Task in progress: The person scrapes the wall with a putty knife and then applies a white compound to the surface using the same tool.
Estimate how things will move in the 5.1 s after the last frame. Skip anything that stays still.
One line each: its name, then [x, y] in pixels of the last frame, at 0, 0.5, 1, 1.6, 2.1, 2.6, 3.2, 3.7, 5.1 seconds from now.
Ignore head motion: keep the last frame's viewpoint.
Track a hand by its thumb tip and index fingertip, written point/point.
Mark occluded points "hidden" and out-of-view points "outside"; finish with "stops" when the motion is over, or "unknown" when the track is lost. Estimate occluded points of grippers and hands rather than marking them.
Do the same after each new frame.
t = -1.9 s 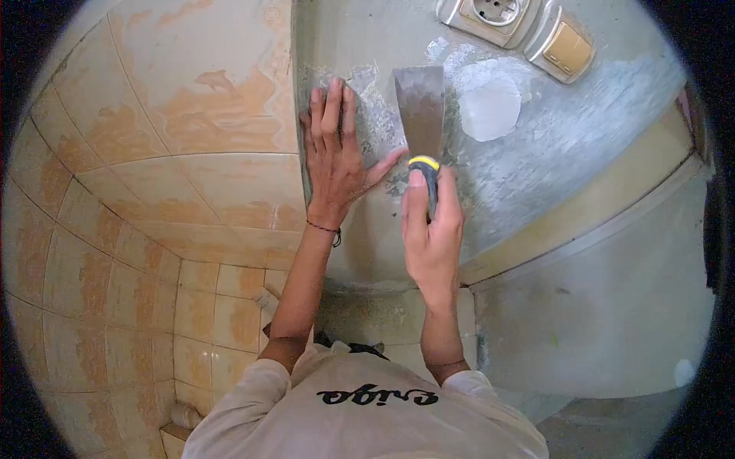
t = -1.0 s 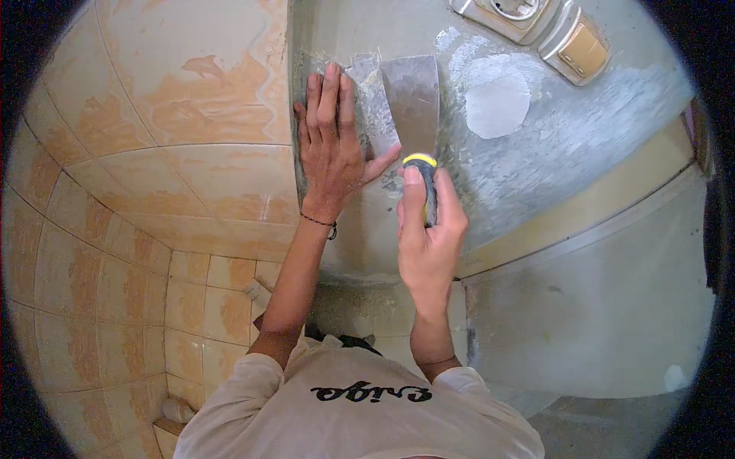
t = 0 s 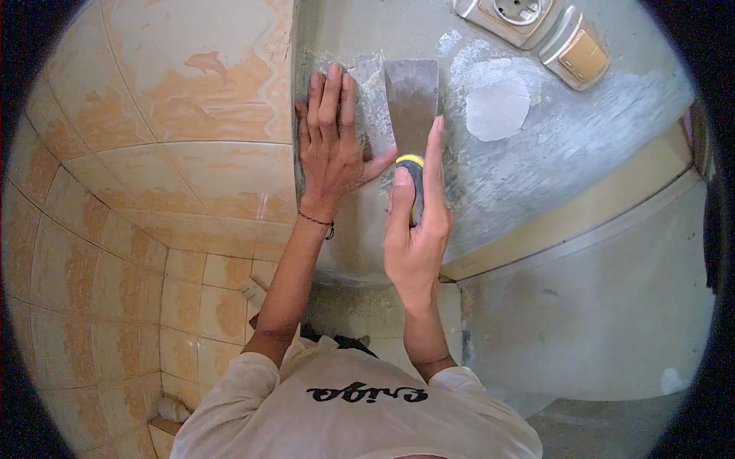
right hand: [409, 172]/[444, 123] [410, 176]/[440, 126] [408, 172]/[439, 124] [400, 167]/[430, 121] [398, 170]/[422, 122] [401, 171]/[431, 119] [406, 172]/[440, 119] [394, 176]/[431, 126] [406, 171]/[445, 121]

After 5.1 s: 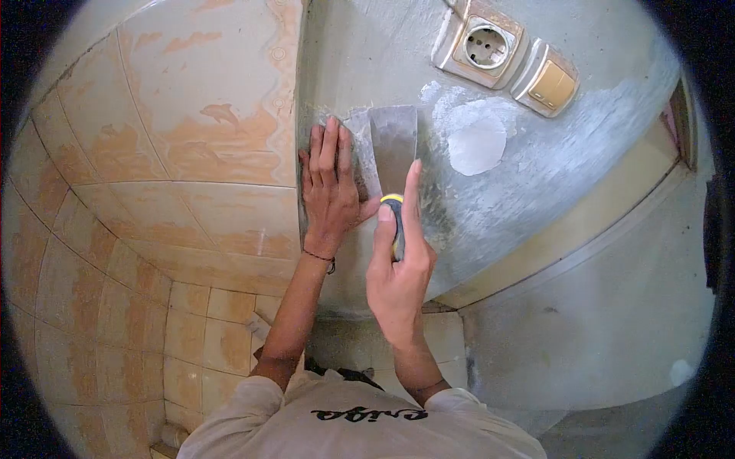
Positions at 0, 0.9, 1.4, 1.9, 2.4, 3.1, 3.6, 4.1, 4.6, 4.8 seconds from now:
putty knife with grey and yellow handle: [393, 190] [401, 188] [400, 188] [399, 187] [395, 189] [395, 192] [384, 182] [380, 208] [389, 204] [393, 201]
right hand: [395, 210]/[427, 165] [396, 211]/[423, 162] [397, 211]/[420, 165] [398, 208]/[421, 162] [394, 211]/[419, 166] [396, 213]/[419, 169] [387, 208]/[396, 172] [385, 229]/[390, 197] [410, 214]/[375, 207] [417, 208]/[388, 176]

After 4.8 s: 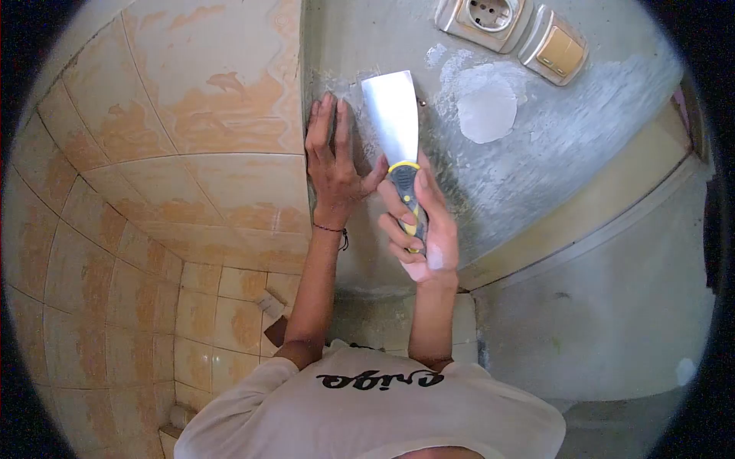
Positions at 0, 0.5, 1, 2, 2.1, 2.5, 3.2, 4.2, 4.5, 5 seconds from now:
putty knife with grey and yellow handle: [402, 163] [405, 157] [417, 168] [397, 163] [396, 165] [384, 154] [356, 157] [352, 159] [353, 160] [361, 154]
left hand: [381, 147]/[343, 102] [379, 143]/[341, 101] [380, 144]/[343, 103] [373, 138]/[339, 101] [365, 137]/[341, 102] [351, 132]/[341, 103] [352, 152]/[333, 129] [342, 155]/[324, 127] [345, 153]/[334, 128] [345, 142]/[335, 115]
right hand: [427, 169]/[396, 139] [433, 166]/[404, 136] [442, 173]/[408, 146] [421, 170]/[384, 149] [417, 172]/[385, 150] [407, 160]/[380, 127] [373, 163]/[351, 133] [368, 167]/[352, 137] [368, 169]/[351, 140] [376, 166]/[366, 134]

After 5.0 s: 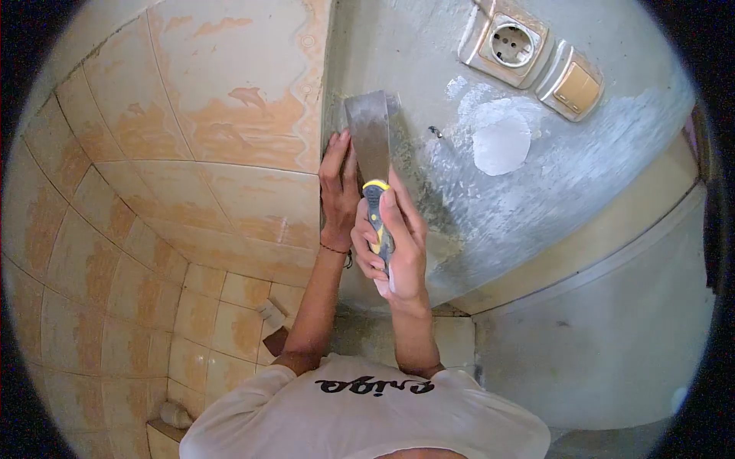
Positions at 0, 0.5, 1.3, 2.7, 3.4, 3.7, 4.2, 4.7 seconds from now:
putty knife with grey and yellow handle: [376, 181] [380, 183] [383, 182] [391, 188] stops
right hand: [390, 195]/[382, 161] [393, 196]/[386, 160] [399, 194]/[388, 161] [405, 199]/[390, 167] [406, 198]/[396, 163] [396, 202]/[393, 165] [400, 196]/[394, 161] unknown

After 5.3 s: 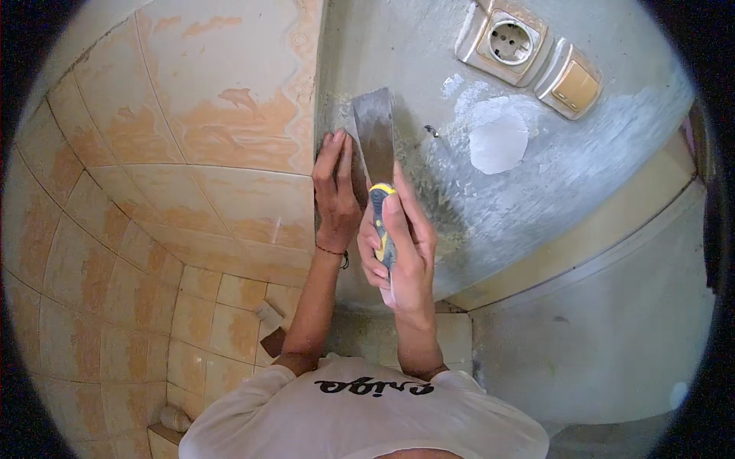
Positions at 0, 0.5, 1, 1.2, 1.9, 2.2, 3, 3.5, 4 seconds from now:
putty knife with grey and yellow handle: [382, 185] [382, 186] [378, 176] [379, 178] [381, 183] [382, 183] [376, 187] [369, 175] [374, 182]

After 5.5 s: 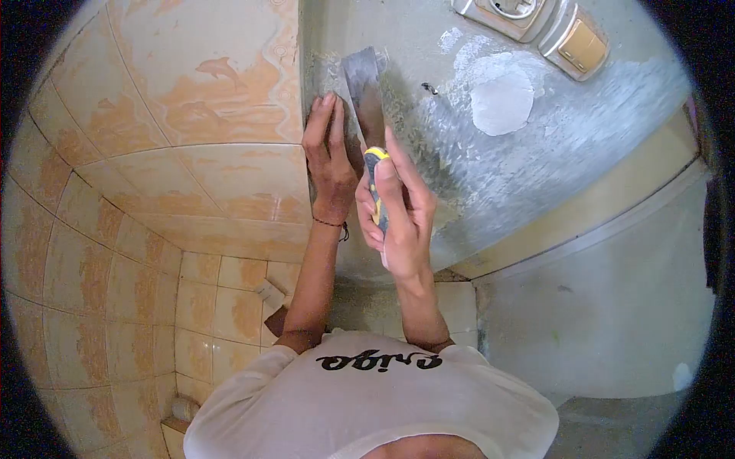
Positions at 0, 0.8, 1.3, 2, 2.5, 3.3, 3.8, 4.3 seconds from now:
putty knife with grey and yellow handle: [376, 149] [384, 151] [408, 155] [380, 148] [405, 163] [409, 148] [412, 146] [417, 150]
left hand: [352, 129]/[339, 100] [358, 134]/[338, 102] [358, 134]/[338, 100] [344, 129]/[337, 103] [367, 140]/[339, 104] [358, 136]/[336, 103] stops
right hand: [385, 167]/[378, 127] [394, 167]/[386, 130] [424, 167]/[389, 160] [404, 152]/[358, 146] [432, 175]/[393, 172] [435, 152]/[406, 116] [437, 147]/[405, 116] [442, 155]/[416, 118]

